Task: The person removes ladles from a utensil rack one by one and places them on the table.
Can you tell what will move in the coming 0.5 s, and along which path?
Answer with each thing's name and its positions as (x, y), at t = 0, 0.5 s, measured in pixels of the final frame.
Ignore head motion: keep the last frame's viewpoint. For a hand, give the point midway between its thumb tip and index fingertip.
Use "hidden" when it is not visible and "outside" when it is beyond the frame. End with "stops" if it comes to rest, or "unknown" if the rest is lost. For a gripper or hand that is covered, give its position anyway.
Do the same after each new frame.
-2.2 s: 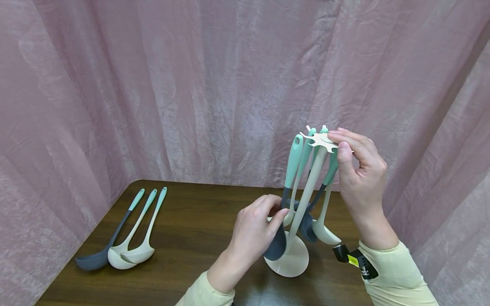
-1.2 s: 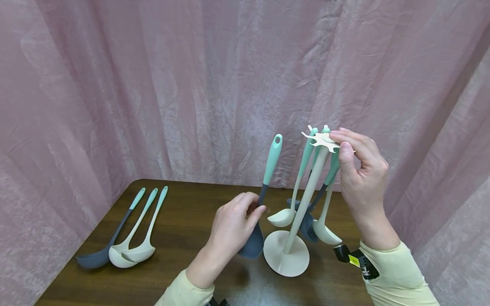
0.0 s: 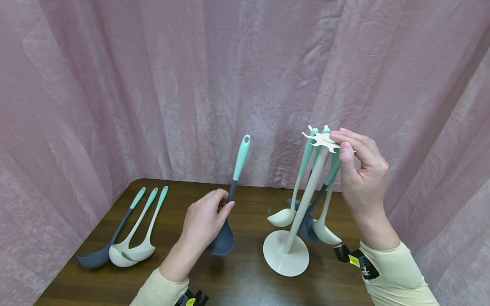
dark gray ladle with mint handle: (231, 194) (220, 194)
left hand: (230, 203) (218, 202)

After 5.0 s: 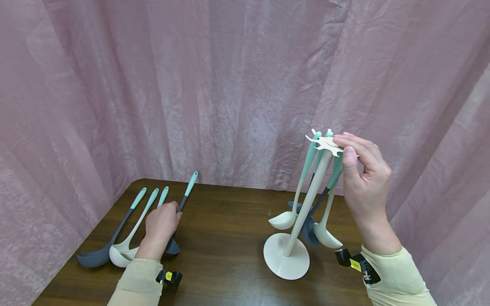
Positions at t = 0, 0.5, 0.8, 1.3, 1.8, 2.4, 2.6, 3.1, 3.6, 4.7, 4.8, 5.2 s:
dark gray ladle with mint handle: (181, 208) (179, 211) (177, 213) (176, 215) (175, 216) stops
left hand: (178, 213) (176, 215) (174, 218) (172, 221) (171, 222) (173, 216) (174, 213) (179, 206) (184, 203) (233, 200) (239, 200) (262, 201)

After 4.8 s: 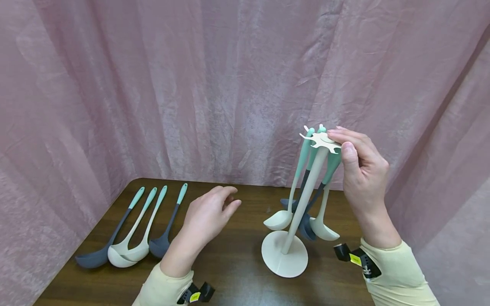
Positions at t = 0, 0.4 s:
left hand: (236, 198) (259, 198)

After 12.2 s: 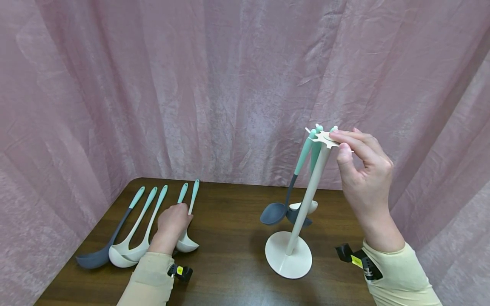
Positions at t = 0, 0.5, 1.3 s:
left hand: (188, 218) (188, 218) (196, 203)

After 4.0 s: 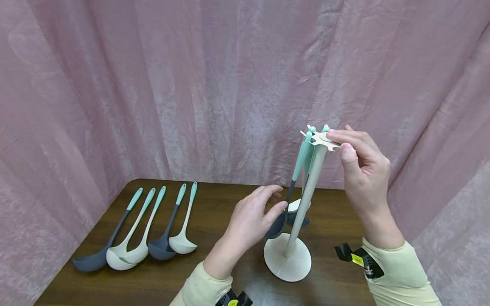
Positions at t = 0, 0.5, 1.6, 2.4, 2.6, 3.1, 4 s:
left hand: (282, 197) (289, 200) (289, 208) stops

